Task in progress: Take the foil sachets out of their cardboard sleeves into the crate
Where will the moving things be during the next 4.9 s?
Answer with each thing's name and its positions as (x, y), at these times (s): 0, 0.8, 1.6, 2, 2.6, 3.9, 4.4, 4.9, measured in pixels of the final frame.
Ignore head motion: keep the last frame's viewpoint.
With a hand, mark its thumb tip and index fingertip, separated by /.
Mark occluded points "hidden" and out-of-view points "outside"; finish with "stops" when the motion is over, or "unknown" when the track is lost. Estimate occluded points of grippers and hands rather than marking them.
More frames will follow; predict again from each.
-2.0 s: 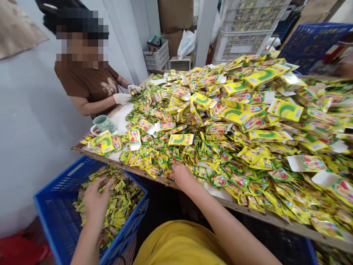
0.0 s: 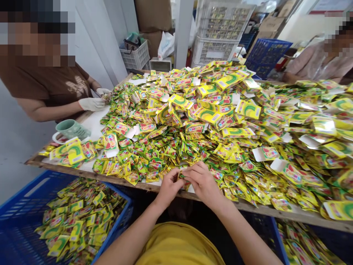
yellow cardboard sleeve: (184, 177) (186, 181) (185, 178) (182, 180) (185, 177) (184, 181) (156, 180) hidden
left hand: (189, 177)/(190, 174) (184, 181)/(187, 174) (186, 177)/(188, 173) (185, 182)/(186, 173) (186, 183)/(186, 170) (181, 188)/(188, 183) (153, 174)/(154, 167) unknown
right hand: (189, 176)/(181, 175) (189, 182)/(188, 179) (188, 177)/(187, 174) (189, 178)/(187, 175) (186, 182)/(183, 183) (193, 189)/(185, 182) (214, 176)/(213, 170) (214, 181)/(213, 177)

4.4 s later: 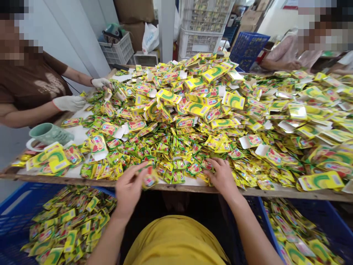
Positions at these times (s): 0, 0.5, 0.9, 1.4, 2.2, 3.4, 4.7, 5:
bunch of foil sachets: hidden (205, 174) (211, 179) (205, 176) (197, 176) hidden hidden hidden
right hand: (206, 166)/(205, 161) (207, 171)/(205, 168) (212, 180)/(210, 178) (209, 175)/(208, 173) (195, 177)/(195, 172) (198, 175)/(188, 177) (188, 168)/(186, 165) (189, 169)/(188, 167)

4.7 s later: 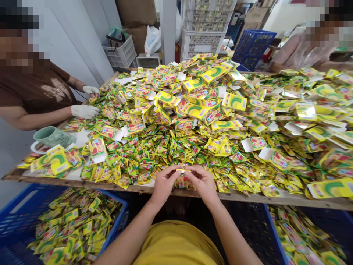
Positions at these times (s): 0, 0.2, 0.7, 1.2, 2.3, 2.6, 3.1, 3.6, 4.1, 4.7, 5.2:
yellow cardboard sleeve: (181, 177) (183, 179) (168, 180) hidden hidden hidden hidden hidden hidden hidden hidden
yellow cardboard sleeve: hidden hidden hidden hidden hidden (155, 120) (186, 168) (190, 175) (183, 176) (184, 177) (186, 179)
bunch of foil sachets: hidden hidden hidden (199, 163) (192, 182) (192, 179) (221, 163) (196, 170) hidden hidden hidden
left hand: (181, 172)/(182, 166) (182, 174)/(185, 172) (166, 176)/(168, 170) (84, 200)/(82, 198) (162, 148)/(164, 147) (162, 120)/(158, 117) (191, 178)/(185, 160) (196, 178)/(190, 168) (187, 178)/(189, 173) (185, 171)/(186, 165) (185, 174)/(188, 170)
right hand: (185, 172)/(183, 169) (186, 174)/(185, 171) (208, 166)/(203, 164) (195, 163)/(199, 160) (192, 181)/(189, 182) (193, 182)/(189, 180) (215, 163)/(217, 160) (197, 174)/(192, 171) (189, 174)/(185, 174) (189, 171)/(186, 168) (190, 172)/(187, 170)

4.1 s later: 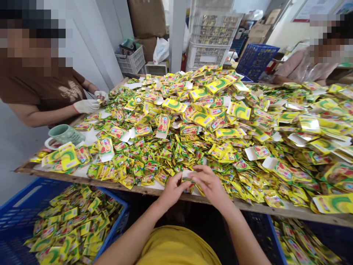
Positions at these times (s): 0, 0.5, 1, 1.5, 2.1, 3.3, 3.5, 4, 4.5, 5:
yellow cardboard sleeve: (163, 125) (163, 125) (163, 125) (163, 125) (163, 125) (163, 125) (163, 125) (167, 130) (171, 142) (196, 177)
bunch of foil sachets: hidden hidden hidden hidden hidden (198, 182) (199, 186) (205, 182) (212, 174) (205, 173)
left hand: (191, 181)/(192, 176) (189, 174)/(190, 169) (188, 177)/(192, 173) (189, 175)/(192, 172) (190, 180)/(193, 175) (71, 181)/(59, 176) (130, 145)/(130, 139) (164, 127)/(171, 120) (174, 149)/(176, 139) (200, 181)/(194, 173)
right hand: (193, 177)/(189, 177) (193, 174)/(190, 171) (193, 175)/(191, 174) (191, 173)/(191, 174) (194, 180)/(189, 176) (204, 181)/(194, 181) (205, 184)/(195, 183) (203, 184)/(202, 180) (211, 171)/(210, 172) (203, 171)/(202, 174)

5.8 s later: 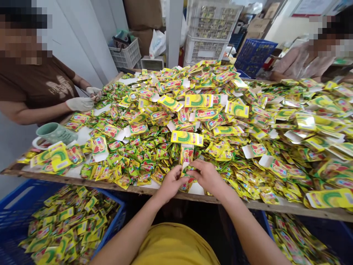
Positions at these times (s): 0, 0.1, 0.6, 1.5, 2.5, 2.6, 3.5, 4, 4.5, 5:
yellow cardboard sleeve: (186, 177) (187, 178) (184, 179) (188, 182) (186, 181) (186, 183) (81, 224) hidden hidden hidden
yellow cardboard sleeve: (187, 155) (187, 155) (187, 155) (187, 155) (187, 155) (187, 155) (187, 155) (186, 157) (189, 171) (187, 180)
bunch of foil sachets: hidden hidden hidden hidden hidden hidden (212, 169) (202, 175) (205, 163) (193, 177)
left hand: (191, 177)/(190, 172) (191, 178)/(189, 172) (188, 184)/(190, 178) (186, 180)/(187, 173) (187, 177)/(189, 175) (186, 177)/(189, 176) (91, 219)/(84, 222) (174, 164)/(176, 160) (189, 170)/(190, 169) (185, 183)/(186, 179)
right hand: (190, 170)/(188, 169) (191, 170)/(187, 167) (185, 181)/(182, 179) (192, 179)/(190, 176) (189, 175)/(190, 176) (189, 177)/(189, 177) (212, 167)/(211, 162) (204, 177)/(202, 175) (208, 166)/(208, 160) (197, 183)/(186, 177)

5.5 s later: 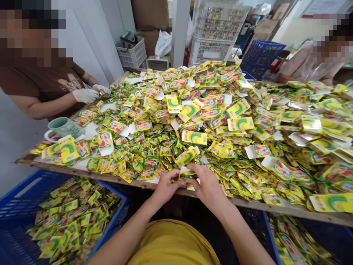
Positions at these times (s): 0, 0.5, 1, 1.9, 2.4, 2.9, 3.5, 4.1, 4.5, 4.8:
yellow cardboard sleeve: (187, 175) (187, 179) (184, 177) (185, 178) (171, 174) hidden hidden hidden hidden hidden
yellow cardboard sleeve: (188, 155) (188, 155) (188, 155) (188, 155) (188, 155) (188, 155) (185, 165) (193, 171) (194, 175) (193, 175)
bunch of foil sachets: hidden hidden hidden hidden (231, 173) (193, 181) (205, 178) (204, 169) (200, 172) hidden
left hand: (187, 182)/(188, 176) (183, 177)/(188, 174) (183, 171)/(184, 166) (183, 177)/(188, 173) (167, 173)/(168, 165) (81, 187)/(74, 183) (181, 168)/(185, 165) (186, 177)/(190, 163) (191, 176)/(188, 173) (197, 179)/(191, 172)
right hand: (192, 177)/(185, 173) (193, 178)/(191, 175) (187, 172)/(186, 169) (189, 178)/(186, 173) (227, 173)/(222, 168) (194, 177)/(193, 176) (203, 176)/(205, 172) (202, 170)/(201, 170) (200, 172)/(198, 172) (203, 171)/(200, 173)

